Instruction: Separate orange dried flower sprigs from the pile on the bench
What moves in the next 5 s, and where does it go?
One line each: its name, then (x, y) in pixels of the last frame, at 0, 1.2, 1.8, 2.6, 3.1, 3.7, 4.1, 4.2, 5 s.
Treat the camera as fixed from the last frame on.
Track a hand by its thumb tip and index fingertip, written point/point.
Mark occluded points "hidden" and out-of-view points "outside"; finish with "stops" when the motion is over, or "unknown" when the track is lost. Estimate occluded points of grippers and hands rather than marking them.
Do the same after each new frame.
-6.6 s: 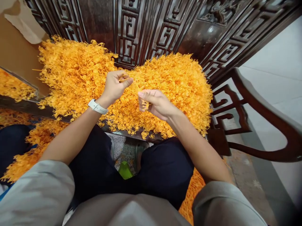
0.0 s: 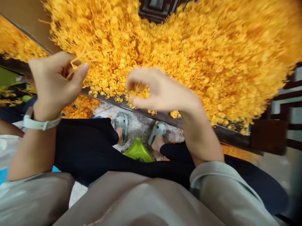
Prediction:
long orange flower sprig: hidden hidden hidden (147, 28) (173, 26) (172, 31) (167, 38) (168, 36) (172, 53)
right hand: (134, 99)/(133, 98) outside/(293, 145) (146, 20)/(149, 27) (149, 14)/(153, 16) (200, 18)/(205, 20) (184, 46)/(185, 47) (175, 58)/(174, 52) (176, 58)/(175, 51) (192, 35)/(184, 44)

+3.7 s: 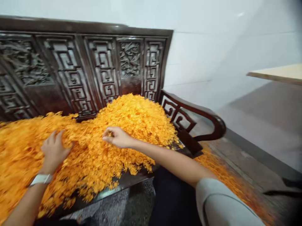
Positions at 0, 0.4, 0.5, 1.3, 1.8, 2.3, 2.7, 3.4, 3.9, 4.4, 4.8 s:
long orange flower sprig: (91, 139) (89, 143) (90, 142) (97, 146) (99, 147) (92, 154) (81, 150) (88, 151) (86, 151) (85, 150) (89, 153)
left hand: (74, 140)/(65, 128) (75, 142)/(69, 129) (77, 143)/(74, 129) (85, 153)/(94, 142) (94, 148)/(98, 146) (92, 150)/(86, 157) (83, 147)/(77, 156) (92, 145)/(89, 155) unknown
right hand: (101, 140)/(104, 139) (100, 148)/(99, 144) (100, 147)/(99, 143) (96, 143)/(101, 141) (95, 143)/(98, 144) (102, 148)/(102, 157) (87, 191)/(99, 198) (102, 147)/(103, 144) (88, 191)/(87, 197) (104, 140)/(107, 136) (91, 194)/(102, 192)

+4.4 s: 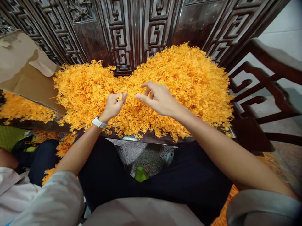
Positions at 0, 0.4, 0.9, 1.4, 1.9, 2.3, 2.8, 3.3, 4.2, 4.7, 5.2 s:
long orange flower sprig: (121, 99) (123, 103) (126, 103) (129, 106) (128, 108) (129, 104) (131, 107) (125, 97) (124, 95) (136, 87) (141, 61)
left hand: (127, 93)/(123, 105) (129, 98)/(119, 106) (135, 101)/(126, 110) (137, 107)/(125, 112) (130, 106)/(129, 110) (136, 104)/(132, 104) (136, 108)/(135, 105) (131, 94)/(131, 96) (126, 88)/(124, 91) (129, 82)/(135, 86) (139, 52)/(147, 56)
right hand: (140, 93)/(143, 91) (125, 132)/(132, 135) (159, 77)/(160, 77) (136, 106)/(137, 104) (126, 136)/(126, 143) (146, 93)/(145, 78) (141, 115)/(132, 118) (150, 82)/(150, 75) (129, 133)/(130, 140) (155, 71)/(153, 79) (160, 70)/(162, 63)

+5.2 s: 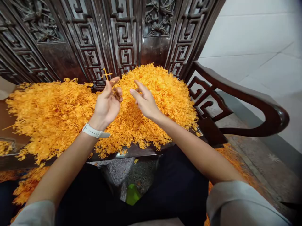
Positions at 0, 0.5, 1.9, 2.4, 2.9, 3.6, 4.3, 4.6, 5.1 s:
long orange flower sprig: (111, 85) (114, 88) (117, 99) (92, 91) (103, 90) (107, 95) (78, 90) (90, 87) (101, 101)
left hand: (108, 77)/(116, 80) (113, 82)/(121, 82) (121, 94)/(122, 97) (87, 85)/(92, 89) (98, 84)/(107, 88) (112, 92)/(115, 90) (86, 88)/(87, 93) (98, 93)/(101, 94) (107, 94)/(107, 99)
right hand: (131, 90)/(132, 83) (124, 95)/(130, 99) (122, 106)/(125, 109) (106, 141)/(106, 145) (128, 100)/(125, 98) (124, 100)/(130, 107) (131, 99)/(130, 93) (131, 97)/(132, 94) (112, 113)/(122, 117)

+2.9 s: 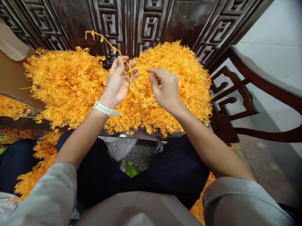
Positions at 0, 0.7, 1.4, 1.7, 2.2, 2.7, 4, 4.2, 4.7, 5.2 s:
long orange flower sprig: (123, 62) (127, 67) (93, 59) (111, 54) (121, 73) (105, 58) (123, 73) (106, 43) (103, 42) (134, 86)
left hand: (119, 52)/(127, 60) (134, 63)/(135, 64) (103, 59)/(102, 65) (119, 62)/(119, 66) (128, 66)/(125, 73) (115, 60)/(112, 69) (128, 71)/(128, 73) (115, 56)/(114, 62) (134, 58)/(123, 49) (137, 85)/(135, 90)
right hand: (149, 77)/(144, 75) (147, 75)/(149, 85) (159, 71)/(156, 66) (155, 72)/(152, 72) (132, 87)/(138, 95) (139, 106)/(131, 113) (121, 143)/(123, 153) (147, 77)/(152, 77) (146, 73)/(143, 76) unknown

